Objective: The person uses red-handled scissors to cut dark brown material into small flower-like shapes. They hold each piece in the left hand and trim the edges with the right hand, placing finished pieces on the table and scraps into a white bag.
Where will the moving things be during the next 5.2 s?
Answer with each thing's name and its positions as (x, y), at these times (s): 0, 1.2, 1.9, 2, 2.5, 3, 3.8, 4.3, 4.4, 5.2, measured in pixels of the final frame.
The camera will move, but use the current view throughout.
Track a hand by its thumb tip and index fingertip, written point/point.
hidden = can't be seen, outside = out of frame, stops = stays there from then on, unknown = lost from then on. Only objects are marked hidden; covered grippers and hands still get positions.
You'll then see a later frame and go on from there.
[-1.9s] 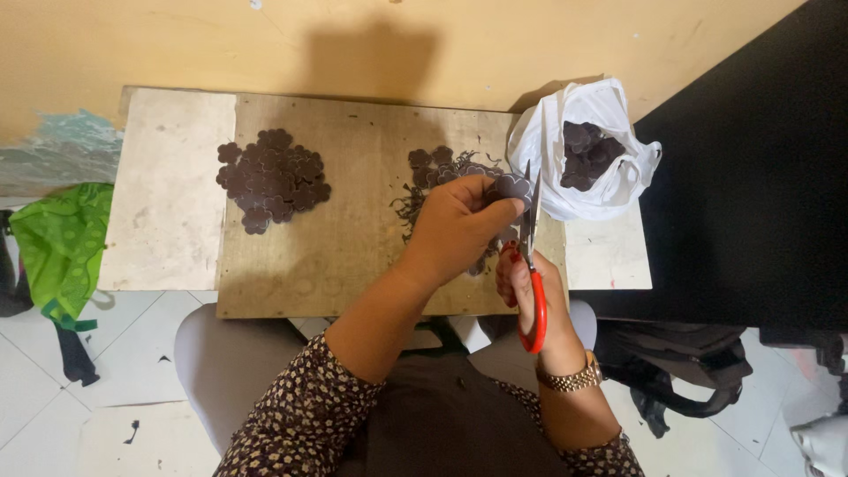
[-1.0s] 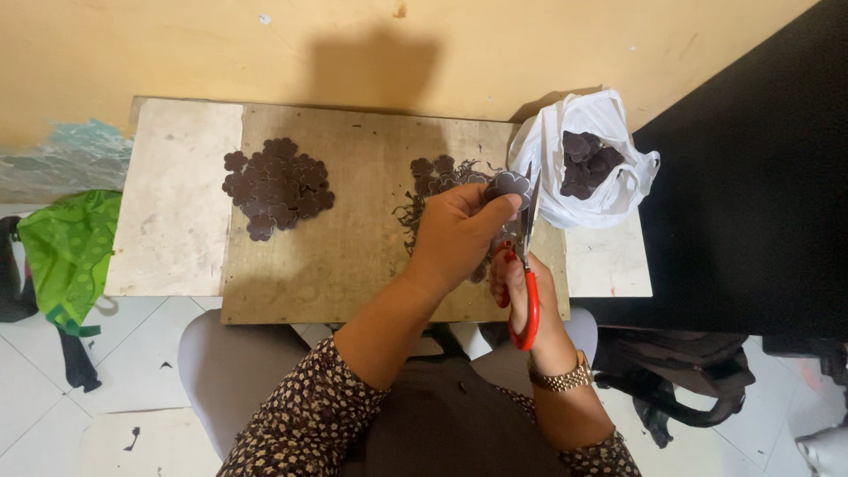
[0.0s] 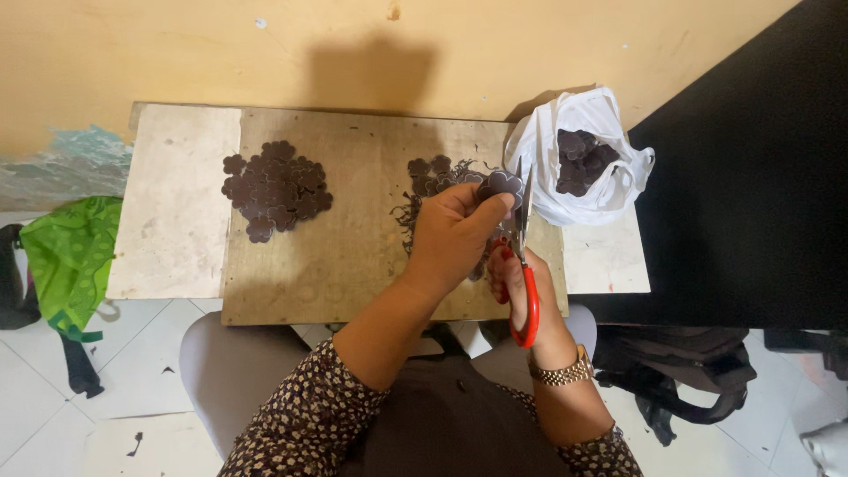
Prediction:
red-handled scissors: (519, 252) (516, 260) (516, 264) stops
dark brown flower piece: (501, 189) (493, 200) (491, 202) (491, 202) (496, 211) (491, 214) (493, 213) (503, 218) (501, 218) (495, 216)
left hand: (506, 198)/(509, 206) (495, 211)/(497, 214) (494, 214)/(493, 223) (496, 213)/(492, 224) (501, 221)/(495, 228) (497, 223)/(492, 232) (494, 226)/(495, 234) (506, 232)/(501, 250) (508, 229)/(506, 241) (496, 229)/(495, 242)
right hand: (518, 260)/(498, 274) (504, 276)/(497, 283) (511, 278)/(500, 288) (509, 278)/(499, 289) (513, 283)/(502, 293) (509, 288)/(499, 294) (512, 290)/(497, 293) (523, 295)/(487, 292) (522, 296)/(486, 288) (518, 294)/(497, 294)

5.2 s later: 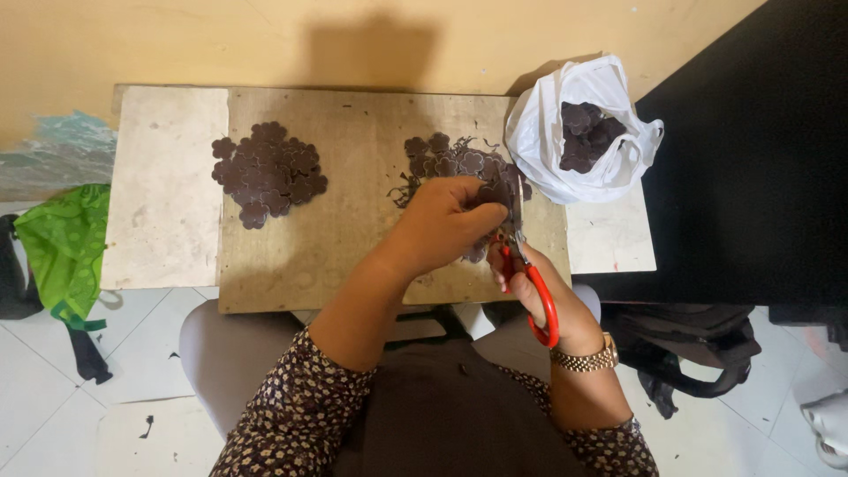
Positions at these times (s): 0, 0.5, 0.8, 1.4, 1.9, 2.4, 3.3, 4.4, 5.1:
left hand: (498, 210)/(497, 223) (499, 208)/(495, 220) (509, 210)/(506, 223) (514, 216)/(507, 218) (503, 215)/(499, 216) (496, 215)/(492, 214) (501, 210)/(497, 210) (505, 215)/(504, 214) (506, 204)/(505, 204)
right hand: (521, 278)/(500, 277) (515, 278)/(497, 267) (522, 277)/(494, 271) (528, 280)/(490, 268) (526, 283)/(494, 272) (518, 290)/(504, 282) (517, 279)/(507, 278) (528, 275)/(491, 268) (514, 259)/(499, 271)

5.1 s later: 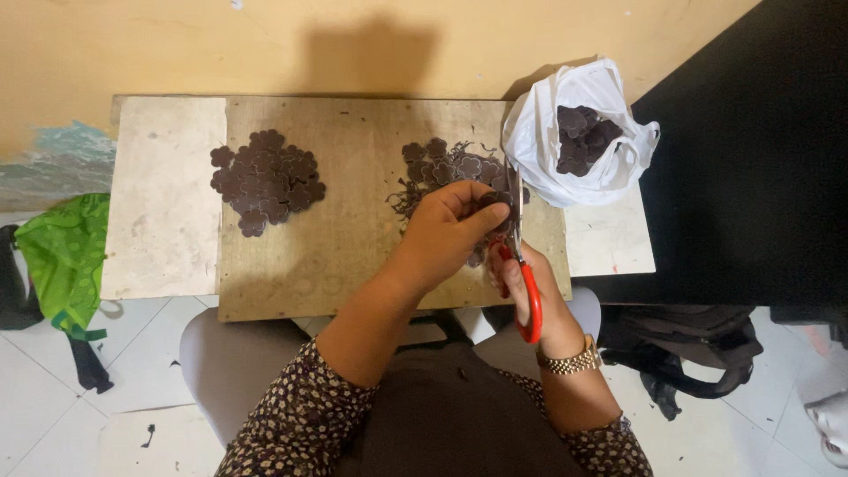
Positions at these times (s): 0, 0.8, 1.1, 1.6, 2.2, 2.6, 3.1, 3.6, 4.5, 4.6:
dark brown flower piece: (494, 205) (489, 202) (484, 201) (480, 203) (479, 201) (477, 200) (476, 196) (475, 197) (480, 193) (482, 189)
left hand: (503, 208)/(503, 208) (496, 207)/(499, 204) (494, 201)/(495, 204) (493, 205)/(491, 206) (492, 203)/(491, 205) (489, 204)/(489, 206) (487, 202)/(487, 204) (487, 202)/(487, 203) (486, 204)/(490, 202) (488, 198)/(491, 195)

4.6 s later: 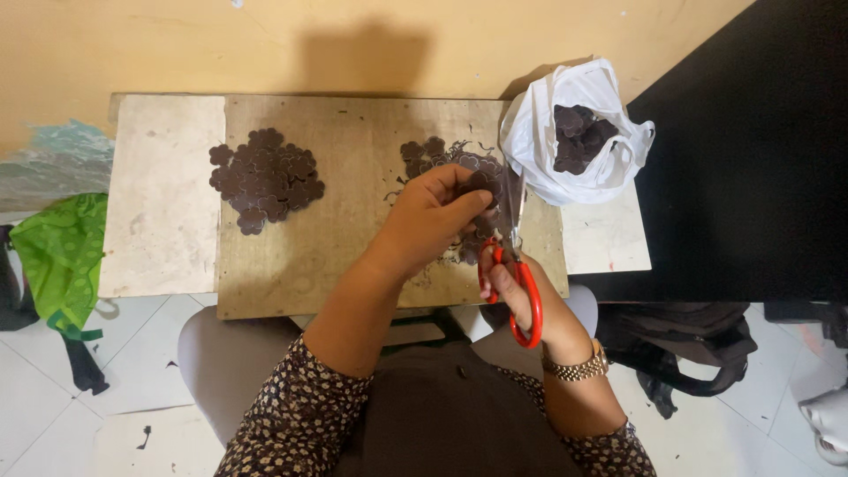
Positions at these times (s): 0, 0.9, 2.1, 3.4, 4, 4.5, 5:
red-handled scissors: (509, 250) (509, 221) (483, 199) (491, 228) stops
dark brown flower piece: (480, 187) (485, 151) hidden hidden hidden hidden hidden
dark brown flower piece: hidden hidden (416, 141) (475, 162) stops
left hand: (486, 196)/(489, 193) (491, 165)/(483, 152) (413, 156)/(412, 147) (471, 177)/(463, 167) (475, 178)/(468, 167) stops
right hand: (500, 271)/(488, 283) (492, 237)/(492, 240) (466, 198)/(473, 200) (482, 245)/(456, 244) (497, 243)/(471, 250) (487, 243)/(468, 244) (495, 247)/(480, 256)

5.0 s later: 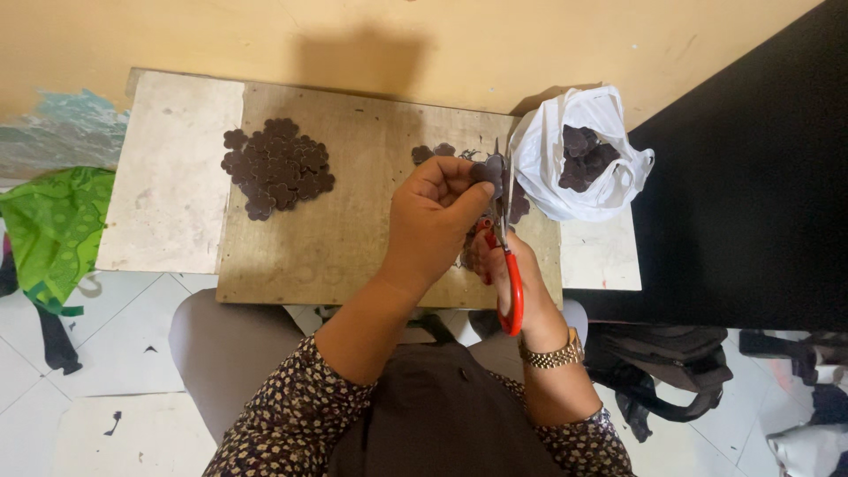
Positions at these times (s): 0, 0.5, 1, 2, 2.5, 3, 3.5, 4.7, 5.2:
dark brown flower piece: (489, 174) (483, 180) (485, 186) (480, 189) (484, 194) (491, 195) (485, 194) (486, 190) (497, 196)
left hand: (485, 189)/(480, 179) (477, 193)/(469, 166) (481, 201)/(469, 168) (476, 202)/(465, 168) (482, 208)/(474, 184) (491, 207)/(480, 201) (483, 203)/(478, 196) (484, 200)/(479, 192) (495, 209)/(488, 207)
right hand: (501, 252)/(483, 261) (498, 264)/(480, 268) (486, 262)/(476, 263) (486, 263)/(480, 270) (492, 268)/(470, 271) (496, 261)/(472, 259) (495, 264)/(475, 279) (492, 256)/(486, 271) (507, 267)/(474, 261)

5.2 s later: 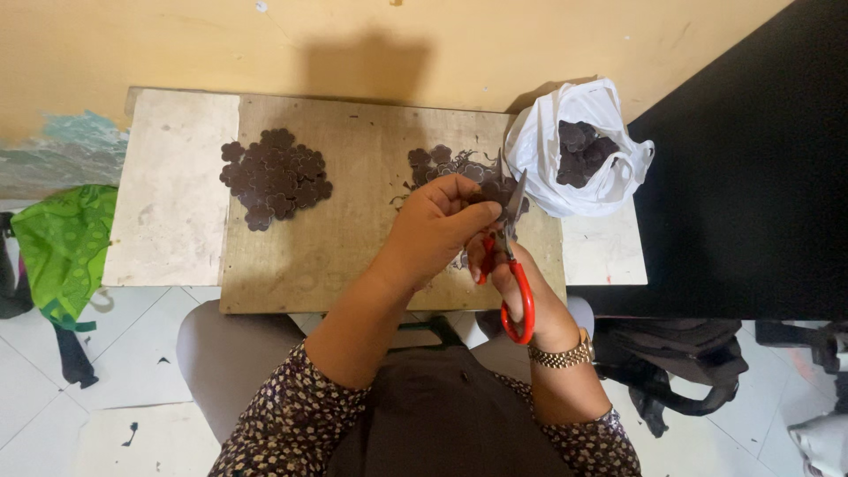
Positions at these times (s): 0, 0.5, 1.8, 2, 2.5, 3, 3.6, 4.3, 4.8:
dark brown flower piece: (493, 196) (490, 198) (493, 200) (495, 203) (492, 200) (483, 194) (476, 194) (471, 195) (467, 192)
left hand: (491, 209)/(484, 207) (490, 206)/(489, 211) (493, 206)/(488, 208) (493, 212)/(486, 210) (492, 210)/(484, 208) (488, 197)/(489, 198) (481, 197)/(481, 197) (478, 198)/(477, 199) (474, 196)/(472, 195)
right hand: (504, 267)/(473, 262) (508, 270)/(472, 265) (506, 263)/(478, 265) (506, 260)/(476, 260) (505, 254)/(484, 260) (502, 252)/(491, 264) (496, 256)/(483, 266) (495, 254)/(486, 270) (489, 253)/(482, 265)

